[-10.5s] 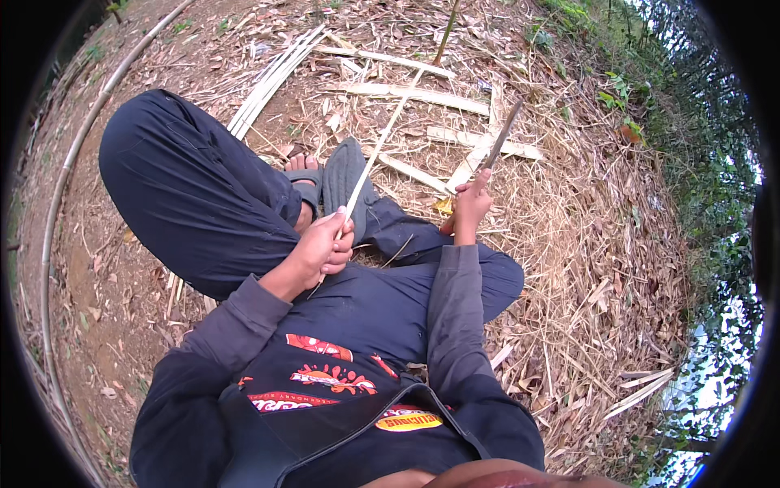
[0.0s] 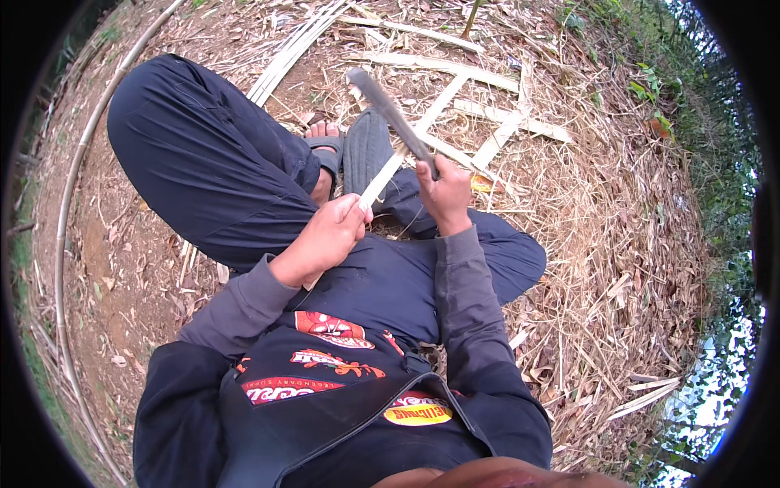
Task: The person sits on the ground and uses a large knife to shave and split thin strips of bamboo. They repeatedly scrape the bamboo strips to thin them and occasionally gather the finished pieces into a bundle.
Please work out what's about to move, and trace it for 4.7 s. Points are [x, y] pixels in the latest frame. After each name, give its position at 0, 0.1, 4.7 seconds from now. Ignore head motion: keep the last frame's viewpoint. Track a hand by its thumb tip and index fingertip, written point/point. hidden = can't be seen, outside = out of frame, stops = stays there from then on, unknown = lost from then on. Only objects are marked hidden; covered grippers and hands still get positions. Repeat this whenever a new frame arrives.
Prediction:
large metal knife: [395, 120] [366, 164] [331, 200]
left hand: [365, 204]/[368, 219] [361, 208]/[363, 223] [354, 209]/[351, 227]
right hand: [411, 164]/[432, 176] [396, 183]/[424, 181] [359, 219]/[392, 202]

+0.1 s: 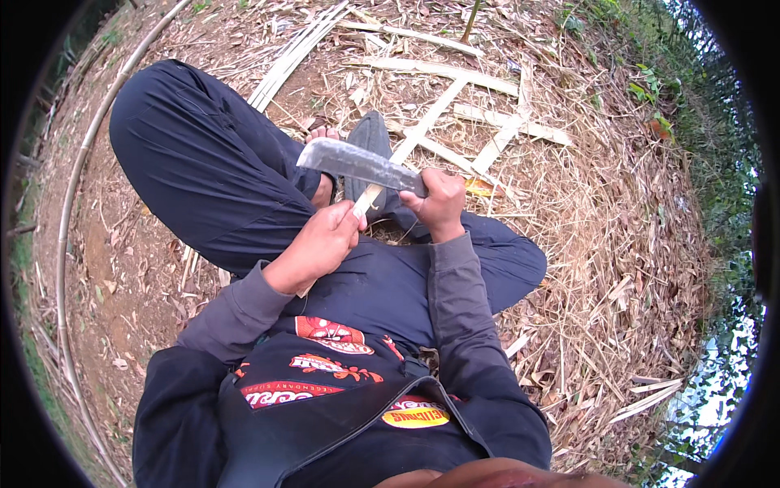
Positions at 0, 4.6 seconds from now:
large metal knife: [366, 167] [332, 203]
right hand: [396, 186]/[424, 184] [359, 223]/[392, 205]

